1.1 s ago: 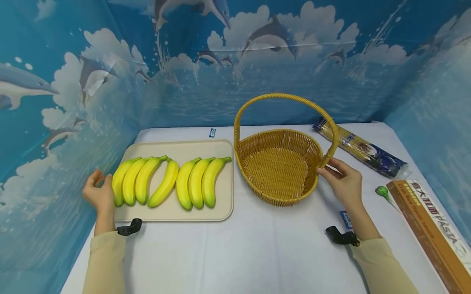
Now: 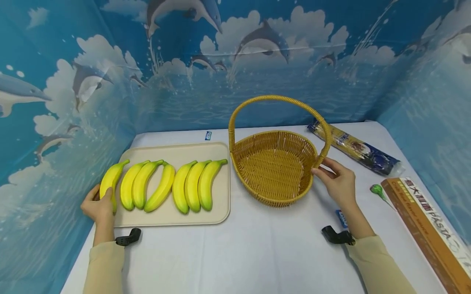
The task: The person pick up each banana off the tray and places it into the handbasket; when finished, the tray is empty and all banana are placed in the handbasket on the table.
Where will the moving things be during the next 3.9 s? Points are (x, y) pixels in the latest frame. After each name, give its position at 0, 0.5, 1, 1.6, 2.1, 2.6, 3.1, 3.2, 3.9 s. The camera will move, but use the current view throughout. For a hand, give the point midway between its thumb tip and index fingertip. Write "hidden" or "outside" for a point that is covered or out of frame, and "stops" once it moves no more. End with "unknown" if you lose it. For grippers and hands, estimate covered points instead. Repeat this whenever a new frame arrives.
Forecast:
yellow banana: (109, 183) (160, 163) (244, 153) (254, 154) (253, 154) (251, 161) stops
left hand: (112, 185) (165, 166) (251, 154) (263, 152) (261, 153) (260, 152) (238, 162) (208, 159) (121, 169)

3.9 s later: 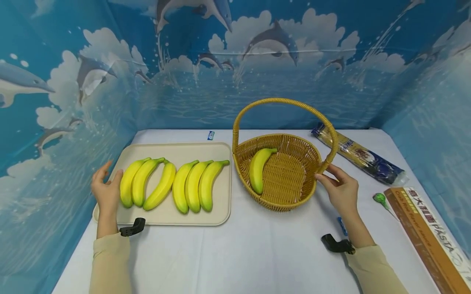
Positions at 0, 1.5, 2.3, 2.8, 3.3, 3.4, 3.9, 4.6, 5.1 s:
yellow banana: (127, 181) (122, 177) (232, 168) (272, 161) (272, 164) (272, 163) (269, 168) (268, 174) (268, 174)
left hand: (122, 165) (126, 176) (238, 163) (281, 156) (279, 159) (278, 159) (277, 165) (287, 164) (169, 156)

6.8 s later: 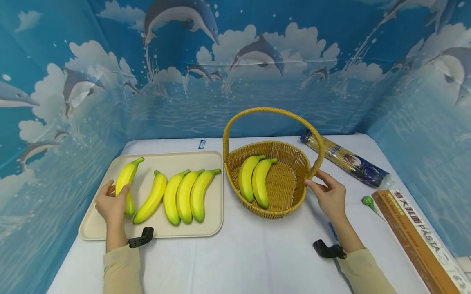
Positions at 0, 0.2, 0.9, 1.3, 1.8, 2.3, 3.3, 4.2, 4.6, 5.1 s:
yellow banana: (124, 182) (135, 176) (245, 179) (275, 170) (278, 175) (276, 178) (286, 181) stops
yellow banana: (155, 198) (155, 198) (155, 198) (155, 198) (155, 198) (155, 198) (155, 198) (154, 193) (153, 189) (199, 181)
left hand: (126, 181) (136, 174) (252, 171) (281, 165) (282, 170) (281, 175) (177, 173) (159, 196) (158, 193) (205, 187)

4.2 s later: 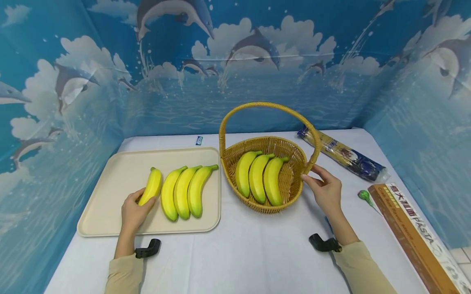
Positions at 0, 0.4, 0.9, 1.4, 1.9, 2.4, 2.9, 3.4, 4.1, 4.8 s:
yellow banana: (151, 190) (150, 187) (194, 178) (274, 172) (287, 171) (288, 174) stops
left hand: (157, 193) (156, 190) (201, 183) (279, 179) (294, 180) (294, 175) (291, 177) (189, 164) (170, 175) (174, 181)

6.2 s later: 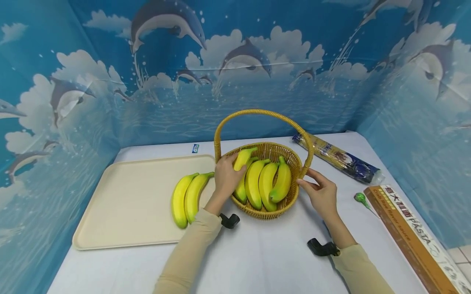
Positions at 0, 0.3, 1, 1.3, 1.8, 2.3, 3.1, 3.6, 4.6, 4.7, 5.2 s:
yellow banana: (241, 162) (239, 165) (234, 174) stops
yellow banana: (178, 199) (178, 199) (178, 199) (178, 199) (178, 199) (178, 198) (171, 191) (212, 184) (249, 169) (249, 170) (249, 174)
left hand: (249, 158) (247, 160) (229, 166) (180, 171) (179, 178) (186, 186) (178, 181) (221, 171) (258, 160) stops

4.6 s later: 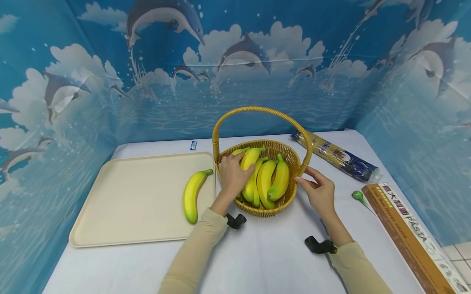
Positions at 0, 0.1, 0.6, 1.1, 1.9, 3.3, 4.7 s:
yellow banana: (191, 194) (191, 194) (191, 194) (191, 194) (191, 194) (182, 187) (263, 171)
left hand: (257, 158) (257, 159) (257, 160) (253, 164) (182, 171) (191, 177) (271, 165)

